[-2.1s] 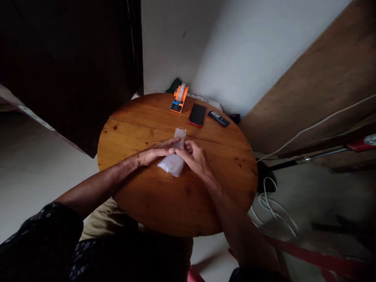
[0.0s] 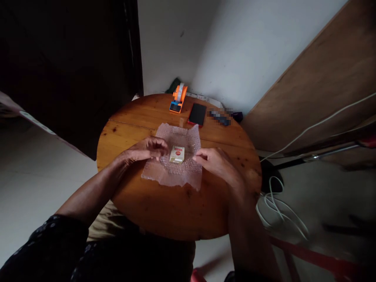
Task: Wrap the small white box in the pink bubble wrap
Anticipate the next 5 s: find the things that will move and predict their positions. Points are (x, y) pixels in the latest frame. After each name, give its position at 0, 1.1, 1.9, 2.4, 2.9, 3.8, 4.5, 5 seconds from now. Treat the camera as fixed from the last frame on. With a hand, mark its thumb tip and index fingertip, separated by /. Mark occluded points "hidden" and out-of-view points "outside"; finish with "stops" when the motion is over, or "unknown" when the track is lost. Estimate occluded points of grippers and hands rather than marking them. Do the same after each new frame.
small white box with red logo: (177, 154) (213, 147) (213, 146) (211, 137) (179, 150) (174, 152) stops
left hand: (169, 156)/(167, 155) (172, 177)/(182, 150) (171, 170)/(177, 151) (172, 174)/(180, 154) (160, 148)/(162, 149) (161, 149)/(164, 148) (162, 145)/(167, 142) (164, 144)/(166, 140)
right hand: (193, 158)/(195, 162) (201, 144)/(201, 133) (204, 143)/(207, 133) (206, 140)/(216, 126) (179, 158)/(178, 140) (176, 161)/(173, 144) (180, 166)/(181, 173) (182, 170)/(182, 177)

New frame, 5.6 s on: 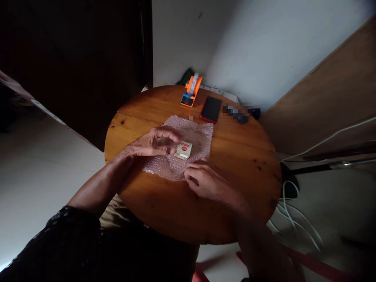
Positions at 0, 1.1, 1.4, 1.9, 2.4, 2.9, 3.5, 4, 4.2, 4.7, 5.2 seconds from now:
pink bubble wrap sheet: (181, 150) (188, 143) (188, 142) (188, 143) (188, 143) (189, 145) (188, 145) (187, 146) (187, 146) (187, 146) (185, 142)
left hand: (177, 153)/(179, 146) (182, 147)/(177, 143) (182, 146)/(178, 140) (187, 147)/(179, 144) (183, 152)/(178, 146) (187, 151)/(178, 147) (187, 153)/(177, 147) (185, 151)/(181, 144) stops
right hand: (190, 176)/(192, 186) (196, 146)/(195, 144) (197, 144)/(197, 142) (196, 145)/(197, 141) (194, 152)/(196, 152) (195, 149)/(197, 150) (193, 150)/(197, 152) (194, 149)/(198, 152) (194, 149)/(199, 152) (194, 149)/(198, 152) (186, 155)/(182, 153)

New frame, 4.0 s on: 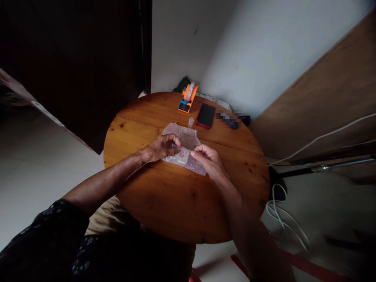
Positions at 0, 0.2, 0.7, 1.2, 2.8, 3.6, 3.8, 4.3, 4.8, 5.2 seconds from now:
pink bubble wrap sheet: (184, 149) (184, 149) (184, 149) (182, 145) (174, 144) (184, 145) (187, 145) (192, 150) stops
right hand: (191, 152)/(194, 154) (191, 151)/(195, 154) (191, 152)/(194, 155) (184, 157)/(179, 155) (175, 157)/(173, 155) (179, 161)/(176, 153) (186, 159)/(182, 158) (201, 151)/(196, 152) (198, 153)/(199, 158) (192, 156)/(196, 160)

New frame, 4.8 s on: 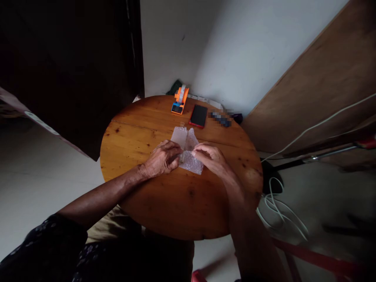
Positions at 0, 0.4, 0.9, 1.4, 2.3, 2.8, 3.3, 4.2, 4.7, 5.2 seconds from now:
pink bubble wrap sheet: (186, 150) (186, 148) (186, 147) (186, 146) (183, 145) (181, 142) (181, 146) (182, 145) (182, 143) (180, 149)
left hand: (179, 159)/(184, 153) (179, 158)/(185, 154) (179, 158)/(185, 156) (180, 159)/(186, 157) (178, 158)/(184, 148) (181, 152)/(177, 152) (179, 155)/(180, 153) (179, 156)/(185, 153) (180, 156)/(184, 152) (179, 155)/(173, 144)
right hand: (193, 152)/(194, 157) (188, 155)/(191, 159) (191, 156)/(194, 161) (188, 152)/(193, 143) (184, 149)/(193, 133) (177, 159)/(177, 131) (193, 148)/(192, 136) (186, 136)/(190, 135) (184, 131)/(186, 130) (181, 146)/(183, 147)

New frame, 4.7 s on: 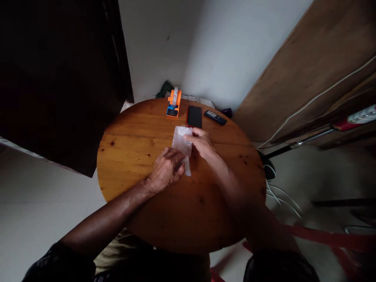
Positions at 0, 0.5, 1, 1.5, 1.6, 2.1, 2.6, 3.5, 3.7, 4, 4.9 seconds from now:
pink bubble wrap sheet: (183, 149) (183, 157) (183, 169) (183, 165) (183, 164) (179, 162) (179, 164) (178, 161) (177, 163) (174, 165) (173, 164)
left hand: (183, 164)/(187, 158) (181, 162)/(174, 152) (176, 169)/(183, 159) (179, 170)/(184, 158) (181, 167)/(183, 158) (185, 159)/(179, 159) (180, 165)/(179, 147) (180, 159)/(176, 145) (178, 157)/(173, 145) (176, 157)/(173, 145) (174, 155)/(173, 149)
right hand: (183, 136)/(184, 135) (185, 155)/(187, 155) (186, 173)/(183, 174) (187, 168)/(185, 167) (187, 165)/(186, 162) (183, 163)/(183, 156) (186, 155)/(185, 157) (179, 148)/(179, 150) (180, 152)/(176, 153) (179, 156)/(173, 157) (179, 165)/(174, 166)

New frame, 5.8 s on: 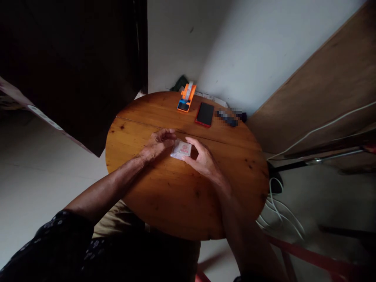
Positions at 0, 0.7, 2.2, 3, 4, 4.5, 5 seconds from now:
pink bubble wrap sheet: (181, 150) (181, 151) (182, 153) (181, 152) (184, 153) (186, 153) (190, 150)
small white box with red logo: (182, 150) (182, 151) (182, 153) (182, 152) (184, 157) (184, 159) (190, 156)
left hand: (174, 142)/(174, 133) (177, 146)/(178, 136) (179, 150)/(181, 138) (179, 148)/(179, 137) (187, 158)/(185, 140) (185, 161)/(187, 136) (190, 166)/(191, 134)
right hand: (183, 157)/(184, 137) (187, 152)/(185, 144) (191, 147)/(187, 151) (193, 148)/(187, 146) (198, 143)/(195, 145) (200, 141)/(198, 134) (198, 138)/(197, 143)

